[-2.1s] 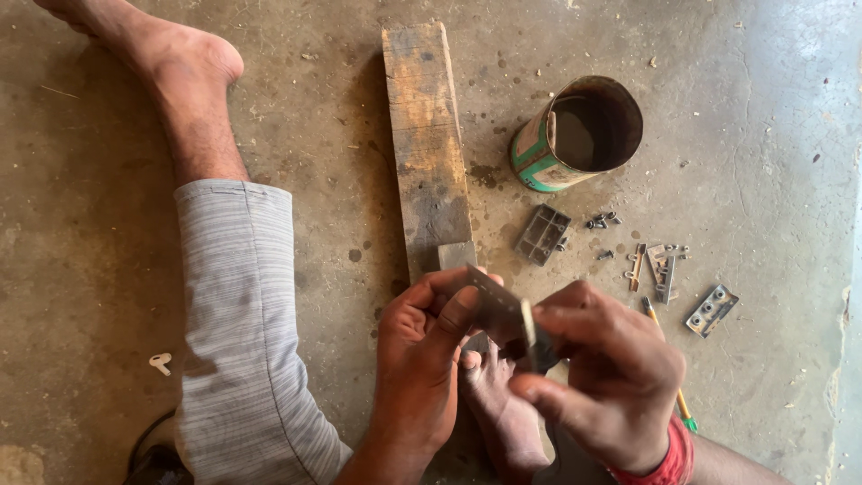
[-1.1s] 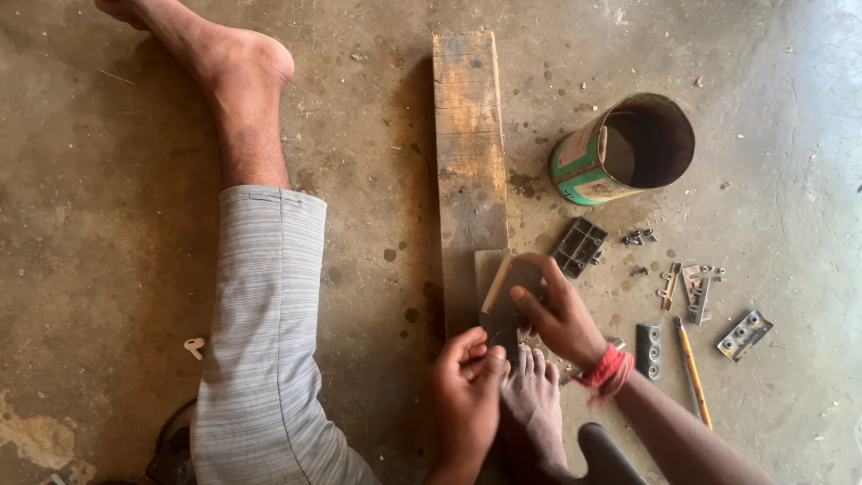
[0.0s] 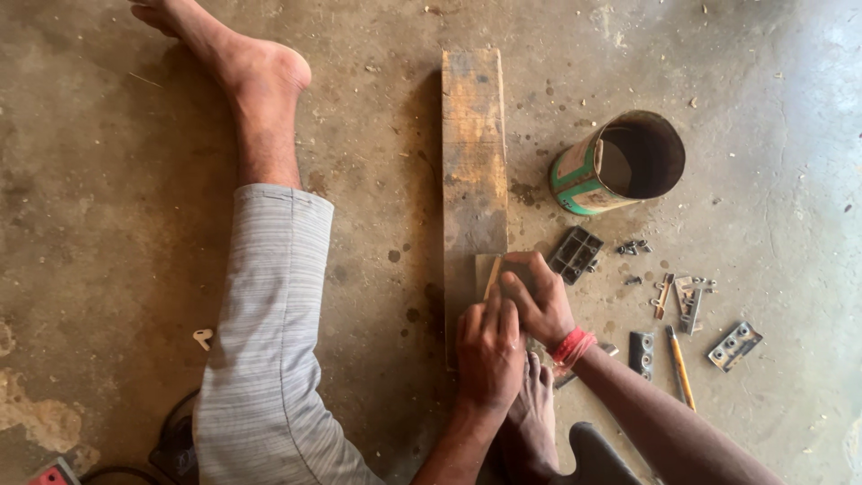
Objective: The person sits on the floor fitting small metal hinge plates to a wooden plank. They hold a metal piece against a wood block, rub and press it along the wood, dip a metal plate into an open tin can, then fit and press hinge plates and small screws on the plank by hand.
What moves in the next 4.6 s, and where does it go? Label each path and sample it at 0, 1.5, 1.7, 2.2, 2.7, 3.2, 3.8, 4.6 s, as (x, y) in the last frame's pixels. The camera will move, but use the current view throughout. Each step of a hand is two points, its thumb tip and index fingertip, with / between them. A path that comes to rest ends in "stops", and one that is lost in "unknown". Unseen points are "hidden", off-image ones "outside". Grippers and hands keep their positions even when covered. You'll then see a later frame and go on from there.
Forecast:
flat metal blade plate: (500, 282) (495, 268) (495, 303) (499, 311) (499, 314) (499, 298) (494, 245) (495, 282)
left hand: (512, 316)/(506, 291) (500, 308)/(494, 291) (501, 338)/(495, 315) (506, 350)/(499, 325) (508, 344)/(499, 316) (498, 318)/(491, 287) (498, 287)/(491, 263) (497, 309)/(489, 281)
right hand: (505, 277)/(506, 259) (492, 257)/(494, 245) (497, 288)/(499, 274) (502, 298)/(501, 284) (495, 298)/(496, 281) (494, 282)/(496, 272) (492, 235)/(495, 225) (492, 262)/(497, 249)

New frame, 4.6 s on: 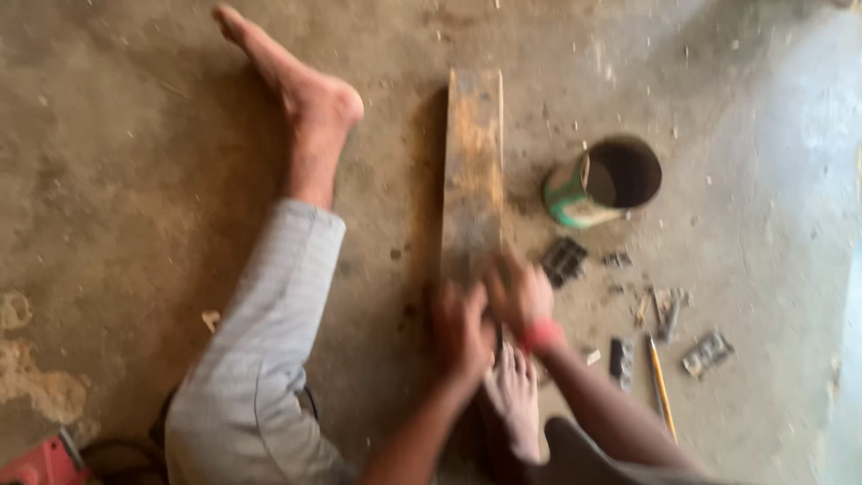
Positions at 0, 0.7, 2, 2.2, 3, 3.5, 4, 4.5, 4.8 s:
flat metal blade plate: (486, 286) (486, 277) (493, 309) (491, 268) (493, 300) (492, 293) (493, 284) (493, 258) (492, 315)
left hand: (487, 311)/(480, 284) (480, 300)/(472, 276) (494, 331)/(495, 308) (488, 303)/(491, 291) (492, 340)/(494, 310) (489, 330)/(492, 310) (484, 285)/(476, 280) (494, 289)/(488, 281) (494, 339)/(497, 320)
right hand: (484, 267)/(489, 256) (482, 257)/(489, 248) (498, 282)/(499, 277) (496, 254)/(498, 247) (497, 288)/(499, 281) (497, 280)/(500, 274) (495, 263)/(498, 259) (498, 247)/(502, 240) (501, 291)/(503, 282)

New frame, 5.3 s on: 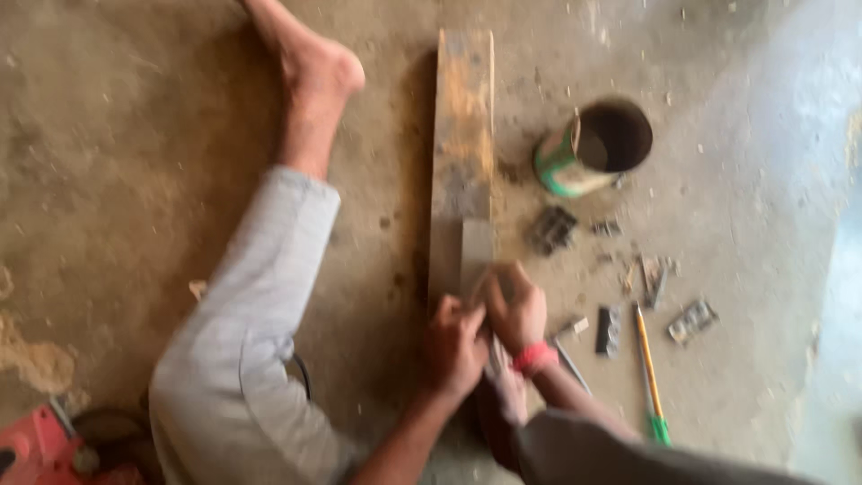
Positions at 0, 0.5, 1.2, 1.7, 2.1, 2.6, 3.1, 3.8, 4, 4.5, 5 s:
flat metal blade plate: (482, 291) (481, 283) (482, 223) (479, 212) (478, 237) (478, 217) (480, 232) (480, 265) (478, 262) (478, 257) (475, 242)
left hand: (499, 300)/(489, 290) (492, 313)/(490, 291) (488, 250)/(481, 235) (482, 247)/(477, 230) (483, 272)/(478, 255) (481, 256)/(475, 238) (487, 261)/(483, 248) (489, 293)/(486, 271) (482, 291)/(481, 269) (480, 289)/(479, 253) (484, 260)/(480, 236)
right hand: (490, 261)/(491, 252) (490, 261)/(490, 254) (487, 204)/(489, 198) (485, 199)/(487, 196) (483, 221)/(488, 214) (485, 203)/(486, 200) (483, 216)/(486, 213) (483, 245)/(488, 241) (484, 240)/(488, 234) (481, 236)/(484, 233) (484, 228)/(485, 222)

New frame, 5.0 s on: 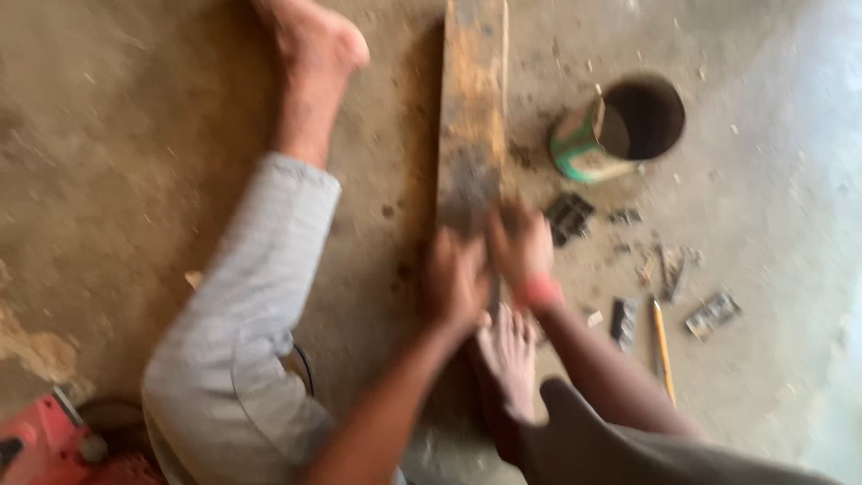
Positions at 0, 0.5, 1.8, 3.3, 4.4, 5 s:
flat metal blade plate: (483, 229) (486, 219) (488, 277) (489, 272) (487, 239) (490, 207)
left hand: (492, 248)/(489, 222) (489, 256)/(487, 228) (494, 313)/(493, 271) (494, 295)/(496, 262) (492, 274)/(492, 246) (497, 240)/(495, 206)
right hand: (493, 214)/(494, 207) (492, 200)/(496, 199) (497, 257)/(499, 250) (498, 252)/(499, 245) (495, 220)/(497, 214) (500, 190)/(504, 184)

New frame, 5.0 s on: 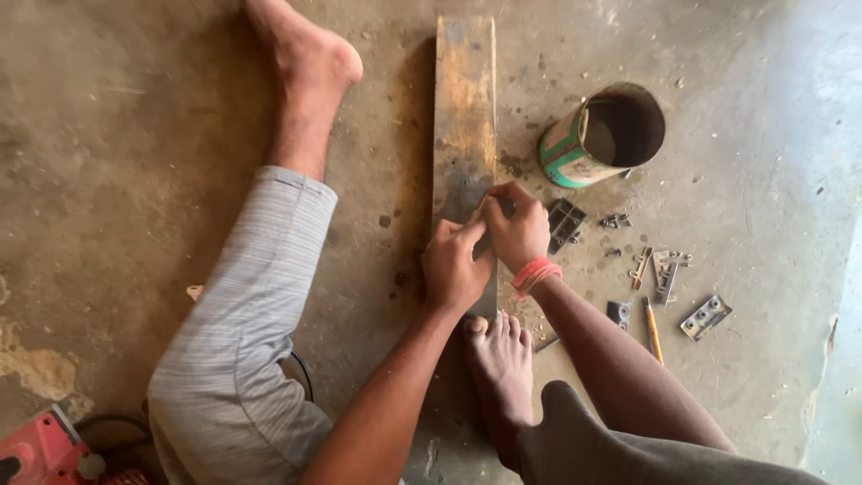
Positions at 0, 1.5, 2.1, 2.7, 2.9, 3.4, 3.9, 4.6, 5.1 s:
flat metal blade plate: (483, 217) (482, 212) (485, 219) (481, 266) (486, 245) (483, 247) (485, 256) (488, 220) (489, 215)
left hand: (491, 249)/(488, 216) (490, 248)/(480, 225) (489, 252)/(486, 215) (486, 304)/(487, 265) (485, 278)/(482, 246) (487, 279)/(484, 260) (491, 291)/(487, 268) (495, 250)/(492, 229) (495, 245)/(489, 224)
right hand: (492, 201)/(496, 194) (486, 200)/(488, 196) (489, 203)/(493, 197) (487, 252)/(490, 243) (489, 224)/(494, 218) (495, 229)/(497, 226) (494, 239)/(497, 234) (499, 206)/(501, 199) (498, 199)/(500, 194)

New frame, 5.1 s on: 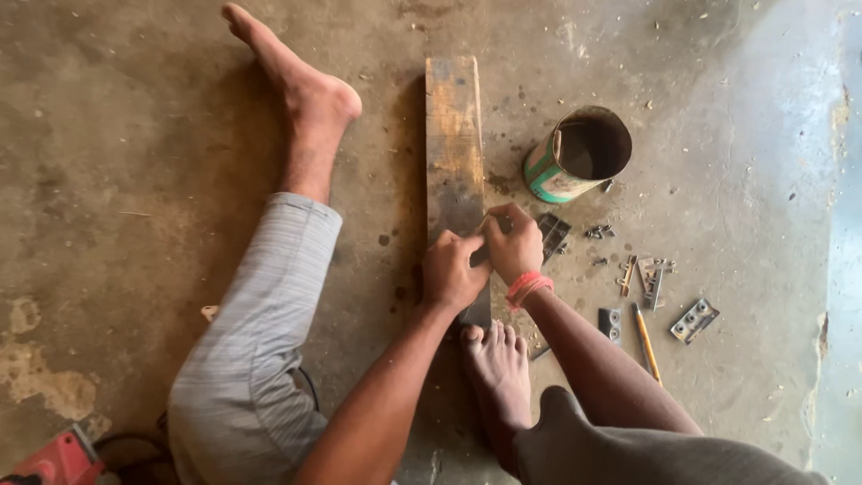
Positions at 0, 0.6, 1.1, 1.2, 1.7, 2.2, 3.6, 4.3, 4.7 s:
flat metal blade plate: (483, 233) (485, 259) (484, 262) (483, 297) (484, 297) (484, 300) (484, 259) (483, 286) (482, 290)
left hand: (490, 261)/(483, 241) (492, 292)/(489, 264) (492, 293)/(488, 272) (490, 322)/(489, 280) (490, 322)/(490, 281) (489, 329)/(490, 296) (494, 292)/(490, 275) (495, 326)/(491, 288) (492, 320)/(485, 291)
right hand: (491, 218)/(493, 213) (494, 244)/(499, 241) (493, 249)/(496, 241) (490, 276)/(491, 270) (494, 277)/(494, 268) (492, 279)/(492, 272) (491, 245)/(495, 240) (491, 272)/(493, 267) (488, 269)/(489, 264)

